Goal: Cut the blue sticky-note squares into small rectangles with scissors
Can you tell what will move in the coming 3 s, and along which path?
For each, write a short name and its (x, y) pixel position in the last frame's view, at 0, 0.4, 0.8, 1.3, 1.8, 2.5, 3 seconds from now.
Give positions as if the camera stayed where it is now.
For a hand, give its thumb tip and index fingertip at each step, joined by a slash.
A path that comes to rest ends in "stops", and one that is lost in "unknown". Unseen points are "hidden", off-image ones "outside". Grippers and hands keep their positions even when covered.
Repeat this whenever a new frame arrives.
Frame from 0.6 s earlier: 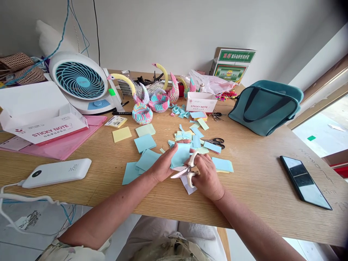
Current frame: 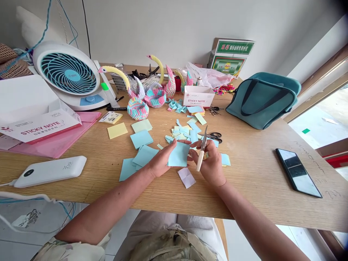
white-handled scissors: (203, 148) (196, 151) (197, 148) (200, 143) (208, 138) (205, 140) (200, 142)
left hand: (178, 139)/(191, 142) (180, 146)/(190, 147) (185, 147)/(196, 147) (185, 149)/(192, 143) (186, 150)/(186, 154) (185, 148)/(182, 152) (180, 142)/(177, 147)

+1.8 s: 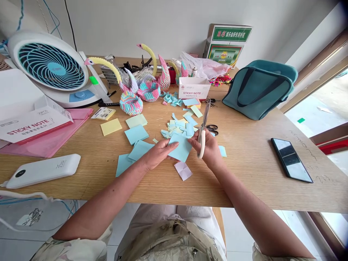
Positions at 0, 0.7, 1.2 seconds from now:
white-handled scissors: (203, 130) (200, 132) (195, 134)
left hand: (181, 143)/(181, 148) (180, 141)/(177, 146) (174, 136)/(172, 141)
right hand: (187, 140)/(196, 138) (185, 144)/(192, 140) (182, 146)/(189, 143)

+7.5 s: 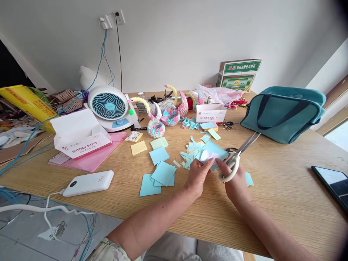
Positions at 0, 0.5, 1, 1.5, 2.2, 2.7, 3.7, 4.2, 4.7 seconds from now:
white-handled scissors: (238, 154) (234, 155) (227, 155) (223, 156) (223, 154) (220, 154) (219, 154) stops
blue sticky-note square: (213, 153) (212, 154) (206, 154) stops
small pale lilac paper square: (208, 156) (205, 156) (201, 157) (201, 156) (205, 158) stops
left hand: (217, 158)/(214, 160) (211, 155)/(211, 157) (208, 152)/(206, 154) (211, 155)/(209, 156) (212, 156)/(212, 156) (211, 155)/(209, 156) (212, 156)/(211, 155) stops
right hand: (217, 159)/(224, 163) (214, 161)/(220, 163) (212, 160)/(219, 160) (214, 161)/(218, 160) (214, 161)/(219, 161) (215, 161)/(218, 161) (214, 163)/(223, 165) stops

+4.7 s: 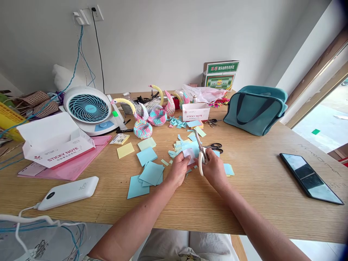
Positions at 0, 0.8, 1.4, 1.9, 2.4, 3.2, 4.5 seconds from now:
white-handled scissors: (201, 151) (211, 148) (211, 148) (210, 149) (209, 149) (213, 148) (212, 148)
left hand: (196, 154)/(195, 152) (194, 152)/(193, 148) (193, 152)/(193, 151) (192, 151)/(190, 148) (190, 150)/(189, 147) (186, 145)/(189, 149) (192, 153)/(196, 148)
right hand: (200, 160)/(205, 161) (195, 155)/(203, 158) (195, 155)/(203, 157) (194, 156)/(200, 156) (194, 157)/(202, 160) (199, 155)/(205, 157) (196, 156)/(205, 157)

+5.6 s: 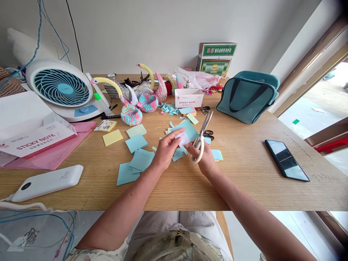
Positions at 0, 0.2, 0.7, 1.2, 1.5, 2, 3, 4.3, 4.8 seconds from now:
right hand: (184, 144)/(192, 146) (183, 144)/(192, 146) (190, 140)/(194, 145) (193, 140)/(196, 142) (190, 141)/(194, 145) (189, 142)/(192, 147) (191, 141)/(196, 142) (188, 143)/(194, 148) (188, 143)/(193, 148)

